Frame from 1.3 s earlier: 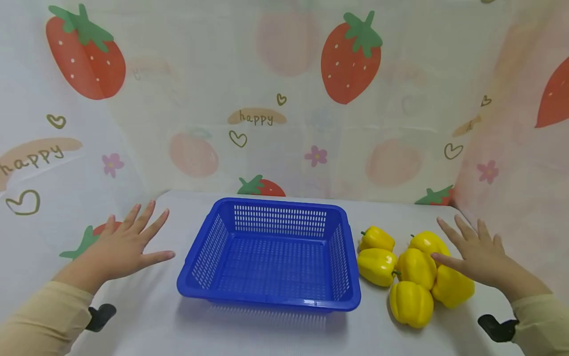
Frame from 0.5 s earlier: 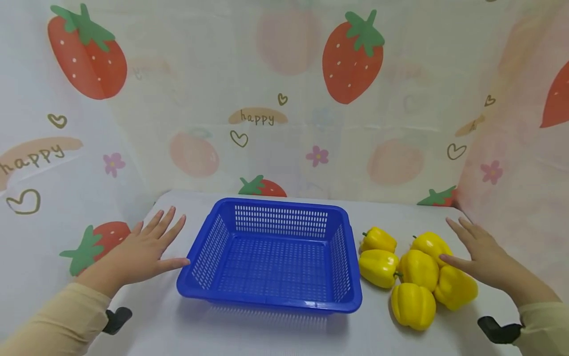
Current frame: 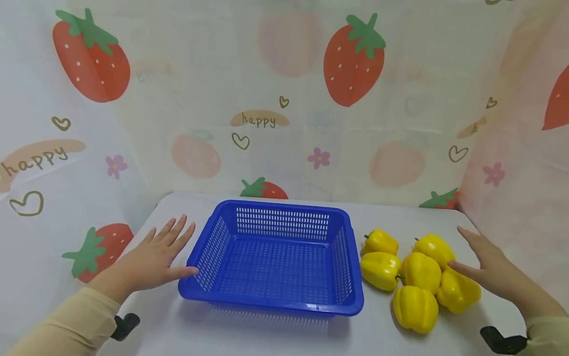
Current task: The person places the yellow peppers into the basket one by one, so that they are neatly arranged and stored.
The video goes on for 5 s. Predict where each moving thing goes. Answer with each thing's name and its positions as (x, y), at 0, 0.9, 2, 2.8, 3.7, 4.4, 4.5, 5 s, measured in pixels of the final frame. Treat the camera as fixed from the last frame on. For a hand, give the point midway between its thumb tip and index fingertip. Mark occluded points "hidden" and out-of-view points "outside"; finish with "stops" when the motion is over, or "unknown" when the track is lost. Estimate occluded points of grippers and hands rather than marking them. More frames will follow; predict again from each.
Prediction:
yellow bell pepper: (459, 291) (459, 291) (457, 294) (458, 290) (461, 292) (471, 275) (469, 273) (446, 246)
left hand: (200, 242) (207, 258) unknown
right hand: (437, 238) (444, 266) (441, 277) (445, 276) (449, 282) (460, 266) (458, 263) (435, 240)

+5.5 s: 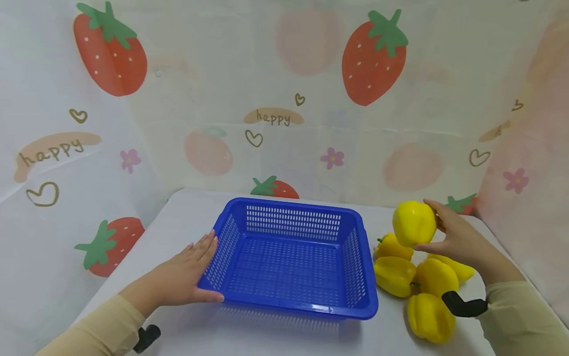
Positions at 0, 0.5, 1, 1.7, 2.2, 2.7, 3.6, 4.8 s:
yellow bell pepper: (414, 223) (372, 214) (343, 210) (303, 212) (279, 223) (262, 230) (256, 240) (257, 249)
right hand: (405, 219) (366, 210) (338, 206) (300, 210) (277, 219) (263, 226) (256, 235) (259, 239)

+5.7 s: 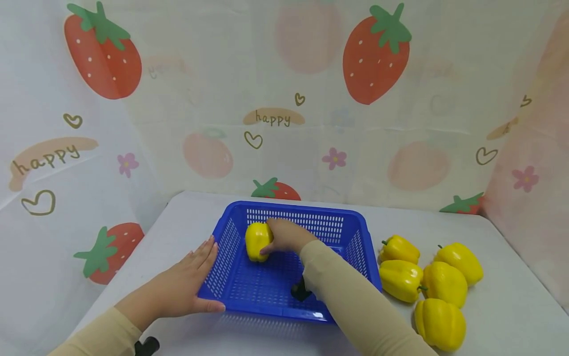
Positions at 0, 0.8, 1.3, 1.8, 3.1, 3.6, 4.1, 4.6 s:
right hand: (260, 238) (263, 225) (265, 223) (279, 214) (363, 211) (393, 222) (411, 238) (423, 252)

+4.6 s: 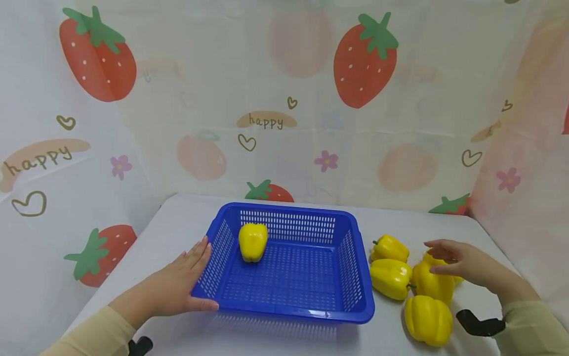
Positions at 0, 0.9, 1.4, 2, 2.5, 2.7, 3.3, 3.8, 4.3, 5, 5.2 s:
yellow bell pepper: (433, 281) (433, 281) (433, 281) (433, 281) (433, 281) (433, 281) (432, 280) (434, 278) (437, 272) (435, 254) (432, 247)
right hand: (412, 251) (420, 266) (421, 270) (422, 272) (422, 271) (422, 272) (423, 273) (426, 272) (429, 266) (426, 247) (423, 241)

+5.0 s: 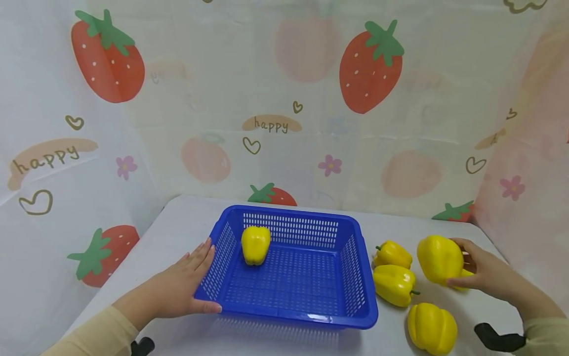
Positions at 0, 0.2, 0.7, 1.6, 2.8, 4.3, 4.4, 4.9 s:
yellow bell pepper: (440, 260) (437, 252) (414, 240) (368, 228) (310, 236) (260, 265) (259, 267) (259, 279)
right hand: (429, 253) (427, 247) (404, 236) (361, 224) (307, 233) (260, 259) (259, 260) (259, 270)

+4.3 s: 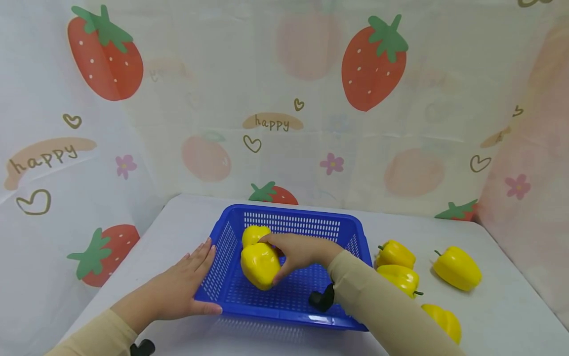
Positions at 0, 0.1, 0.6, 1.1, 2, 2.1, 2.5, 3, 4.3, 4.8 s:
yellow bell pepper: (261, 266) (261, 268) (260, 279) (260, 286) (265, 291) (265, 291) (261, 291) (257, 288) (251, 287) (251, 287)
right hand: (261, 259) (260, 261) (260, 270) (261, 275) (264, 278) (264, 278) (260, 277) (262, 274) (260, 270) (264, 261)

